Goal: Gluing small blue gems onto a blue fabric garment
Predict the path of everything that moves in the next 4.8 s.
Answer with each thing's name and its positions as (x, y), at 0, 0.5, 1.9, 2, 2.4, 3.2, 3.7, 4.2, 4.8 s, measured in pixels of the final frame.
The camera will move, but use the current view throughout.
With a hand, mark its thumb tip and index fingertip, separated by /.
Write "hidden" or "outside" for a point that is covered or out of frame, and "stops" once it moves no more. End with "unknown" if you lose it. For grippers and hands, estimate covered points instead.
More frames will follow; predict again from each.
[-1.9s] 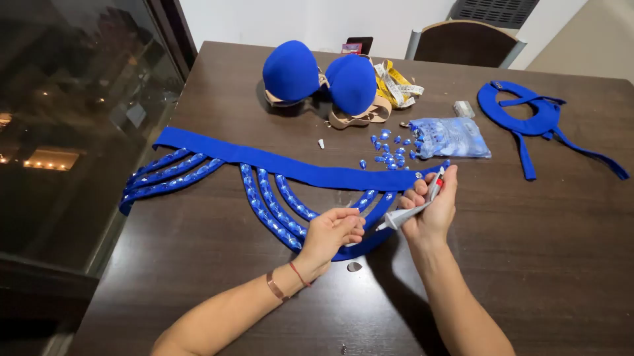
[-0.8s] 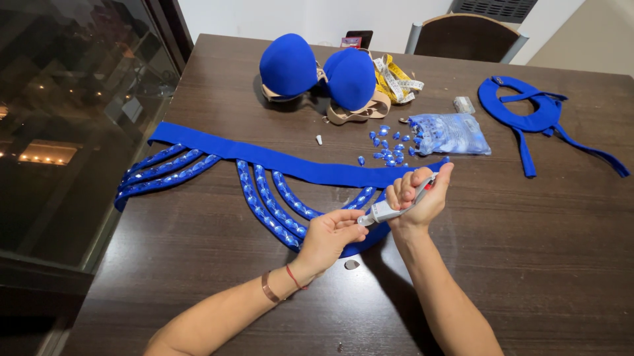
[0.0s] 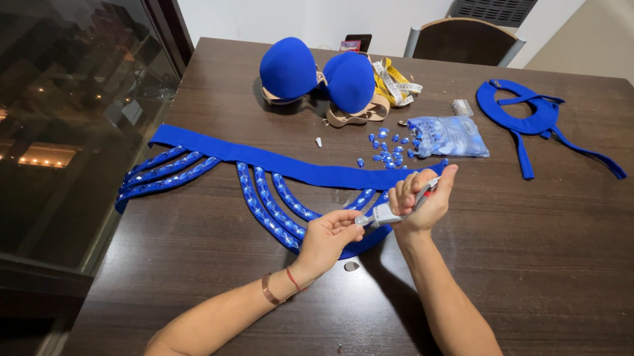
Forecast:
glue tube: (397, 210) (401, 209) (434, 240) (425, 230) (440, 254) stops
blue teardrop gem: (360, 221) (360, 220) (357, 219) (357, 223) (361, 236) (363, 219) (347, 239) (331, 254) (328, 256)
left hand: (361, 227)/(359, 214) (360, 226)/(358, 214) (355, 222)/(354, 219) (354, 223)/(354, 222) (358, 236)/(360, 235) (324, 191)/(307, 183) (321, 231)/(321, 221) (312, 267)/(317, 247) (316, 263)/(316, 249)
right hand: (456, 172)/(416, 188) (460, 172)/(419, 188) (420, 228)/(420, 221) (424, 231)/(423, 210) (372, 237)/(365, 242) (368, 218)/(367, 208) (348, 244)/(350, 233) (338, 259)/(338, 249) (336, 261)/(336, 250)

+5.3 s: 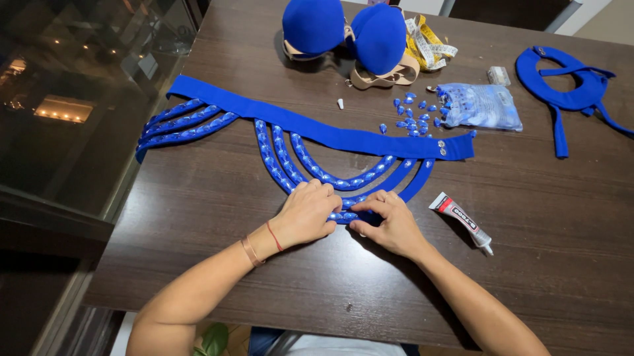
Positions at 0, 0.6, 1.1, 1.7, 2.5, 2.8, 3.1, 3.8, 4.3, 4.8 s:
glue tube: (463, 221) (463, 221) (463, 221) (463, 221) (463, 221) (463, 221) (463, 221) (441, 233) (430, 254) (426, 255)
blue teardrop gem: (365, 231) (365, 231) (365, 231) (365, 231) (371, 266) (369, 269) (367, 256) (363, 230) (366, 234) (367, 236)
left hand: (332, 224)/(333, 213) (332, 224)/(333, 213) (334, 221)/(334, 212) (337, 221)/(335, 212) (369, 272)/(371, 262) (370, 272)/(369, 268) (365, 264)/(367, 251) (362, 236)/(363, 221) (364, 242)/(366, 229) (365, 243)/(367, 229)
right hand: (352, 225)/(353, 209) (351, 220)/(352, 214) (365, 213)/(360, 205) (351, 217)/(351, 207) (373, 268)/(372, 268) (374, 264)/(380, 256) (452, 236)/(477, 204) (405, 231)/(414, 213) (399, 237)/(404, 230) (398, 242)/(400, 232)

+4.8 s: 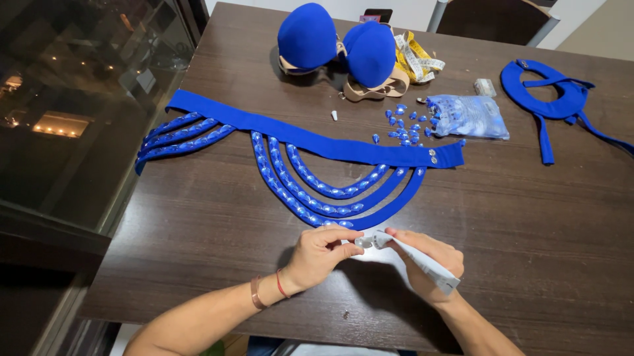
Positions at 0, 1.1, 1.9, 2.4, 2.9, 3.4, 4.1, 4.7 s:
glue tube: (418, 257) (420, 266) (443, 221) stops
blue teardrop gem: (363, 242) (359, 241) (354, 233) (367, 254) (369, 258) (375, 243) (357, 223) (356, 223)
left hand: (360, 250)/(362, 236) (359, 249)/(359, 236) (356, 243)/(352, 229) (366, 253)/(365, 252) (366, 259)/(371, 256) (366, 255)/(371, 255) (349, 235)/(348, 221) (348, 232)/(347, 221)
right hand: (392, 246)/(394, 237) (398, 249)/(397, 241) (426, 229)/(450, 198) (381, 255)/(372, 252) (378, 259)/(376, 261) (390, 245)/(380, 238) (360, 226)/(361, 217) (361, 228)/(360, 218)

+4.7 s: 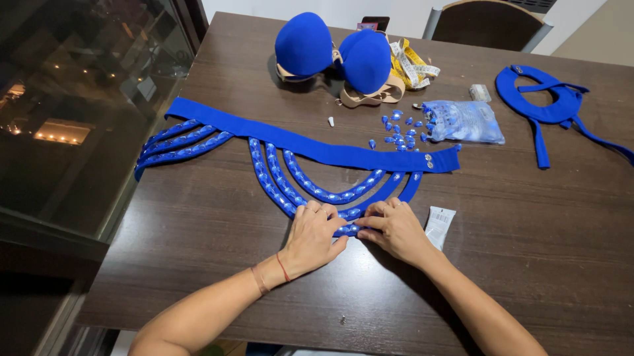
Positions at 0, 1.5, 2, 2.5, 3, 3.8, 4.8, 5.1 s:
plastic bag of blue gems: (463, 122) (463, 122) (463, 122) (463, 122) (463, 122) (472, 122) (473, 123) (480, 121)
right hand: (358, 234)/(357, 224) (361, 233)/(360, 224) (355, 238)/(356, 225) (386, 146)/(404, 120) (400, 136)/(399, 131) (438, 115)/(435, 118) (419, 132)/(432, 124) (430, 126)/(423, 123)

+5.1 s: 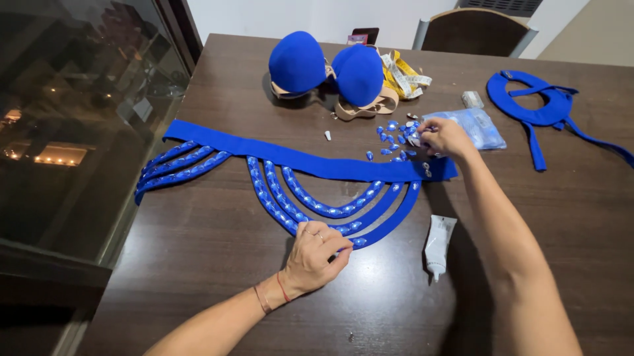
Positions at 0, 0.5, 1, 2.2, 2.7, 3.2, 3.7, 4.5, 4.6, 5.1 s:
glue tube: (438, 245) (438, 245) (438, 245) (480, 224) (423, 237) (428, 221) (424, 189) (410, 187) (417, 193) (401, 207)
handful of blue gems: (424, 138) (371, 275) (381, 278) stops
blue teardrop gem: hidden hidden (373, 265) (384, 264) (373, 255) hidden hidden (338, 199) (349, 203) (357, 218)
blue fabric belt with loops: (309, 164) (309, 164) (309, 164) (309, 164) (309, 164) (309, 164) (312, 162) (301, 153) stops
left hand: (349, 246)/(349, 246) (353, 248)/(353, 245) (372, 277)/(369, 265) (383, 261)/(380, 262) (380, 258)/(385, 245) (366, 243)/(365, 232) (308, 206)/(305, 196) (337, 202)/(338, 188) (344, 205)/(345, 194) (359, 215)/(358, 211)
right hand: (425, 136)/(418, 133) (378, 280)/(365, 271) (429, 238)/(463, 209) (474, 212)/(463, 216) (401, 238)/(389, 236) (406, 217)/(396, 220) (405, 184)/(392, 191) (388, 186)/(385, 180) (391, 192)/(393, 185) (384, 204)/(379, 201)

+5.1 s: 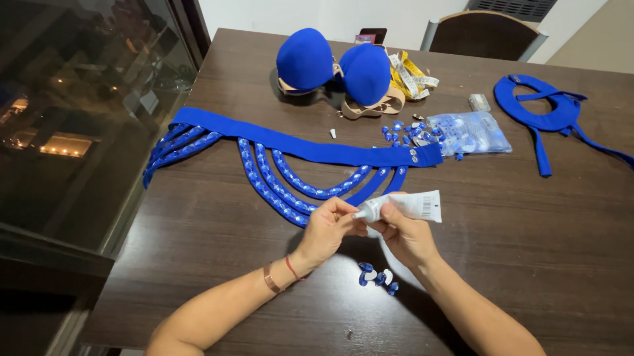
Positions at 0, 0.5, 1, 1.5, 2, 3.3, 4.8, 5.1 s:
glue tube: (400, 208) (399, 203) (405, 205) (429, 211) (415, 218) (419, 221) (432, 215) (432, 215)
right hand: (384, 204)/(379, 201) (385, 200)/(373, 196) (385, 200)/(385, 185) (394, 202)/(403, 190) (381, 204)/(390, 197) (383, 204)/(392, 204) (425, 216)/(451, 181) (378, 218)/(378, 196)

